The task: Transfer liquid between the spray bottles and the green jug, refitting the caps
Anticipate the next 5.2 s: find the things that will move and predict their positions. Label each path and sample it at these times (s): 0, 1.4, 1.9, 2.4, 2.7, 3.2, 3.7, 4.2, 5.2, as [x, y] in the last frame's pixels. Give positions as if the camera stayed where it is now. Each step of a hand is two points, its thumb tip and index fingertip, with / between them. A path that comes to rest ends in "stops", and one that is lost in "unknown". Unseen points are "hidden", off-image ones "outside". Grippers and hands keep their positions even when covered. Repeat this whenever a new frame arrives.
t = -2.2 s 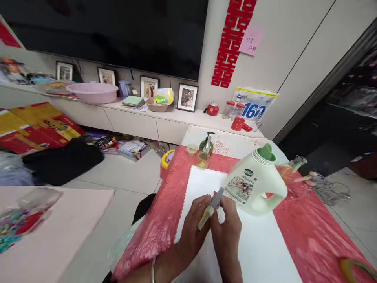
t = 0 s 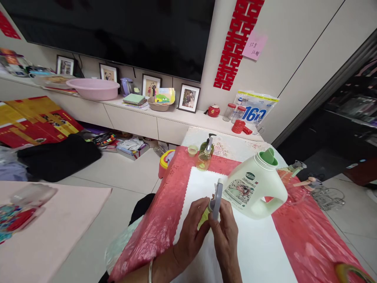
round ribbed yellow spray bottle: [205, 218] [204, 219] [203, 218] [204, 219] [210, 226] [222, 232] [215, 239] [213, 235] [225, 241]
grey and green trigger spray head: [217, 200] [217, 202] [216, 201] [213, 203] [222, 207] [245, 218] [221, 219] [225, 221] [251, 245]
right hand: [212, 212]/[211, 201] [212, 210]/[209, 200] [211, 211]/[209, 199] [199, 227]/[211, 202] [207, 231]/[220, 207] [219, 242]/[231, 215] [213, 257]/[222, 215] [208, 246]/[231, 220] [219, 250]/[245, 232]

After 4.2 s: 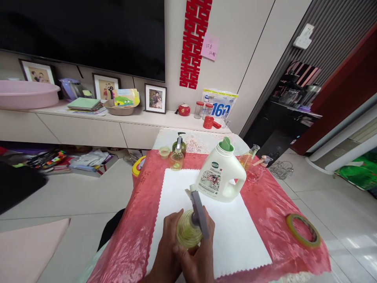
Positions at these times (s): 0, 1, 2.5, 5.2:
round ribbed yellow spray bottle: [189, 230] [201, 231] [264, 188] [264, 188]
grey and green trigger spray head: [199, 212] [223, 226] [278, 174] [278, 174]
left hand: [190, 236]/[181, 214] [201, 249]/[194, 216] [176, 214]/[180, 207] [181, 152]/[181, 149]
right hand: [181, 242]/[203, 210] [194, 242]/[217, 216] [266, 195]/[279, 193] [253, 206]/[253, 208]

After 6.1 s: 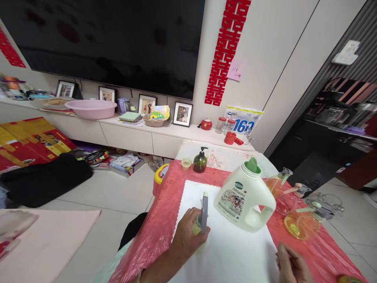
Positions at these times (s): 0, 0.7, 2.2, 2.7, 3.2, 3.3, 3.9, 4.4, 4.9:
grey trigger spray head with dip tube: [204, 214] [202, 219] [200, 219] [201, 220] [198, 222] [197, 222] [200, 227] stops
left hand: [203, 229]/[206, 222] [201, 235]/[203, 227] [206, 238]/[202, 228] [208, 240]/[207, 221] unknown
right hand: [278, 247]/[282, 247] [197, 229]/[198, 220] [195, 228]/[194, 216] [198, 228]/[206, 208] [201, 228]/[211, 203] [199, 230]/[213, 203] [202, 229]/[214, 203] [198, 227]/[215, 201] [198, 230]/[208, 204]

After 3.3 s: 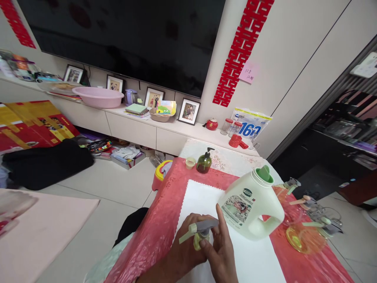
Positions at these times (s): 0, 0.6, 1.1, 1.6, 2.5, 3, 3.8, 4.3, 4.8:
grey trigger spray head with dip tube: [203, 227] [207, 233] [208, 233] [208, 232] [218, 227] [222, 227] [227, 226] [228, 244] [225, 249]
right hand: [205, 236]/[218, 207] [207, 235]/[220, 208] [203, 232]/[219, 205] [202, 235]/[213, 208] [212, 229]/[210, 213] unknown

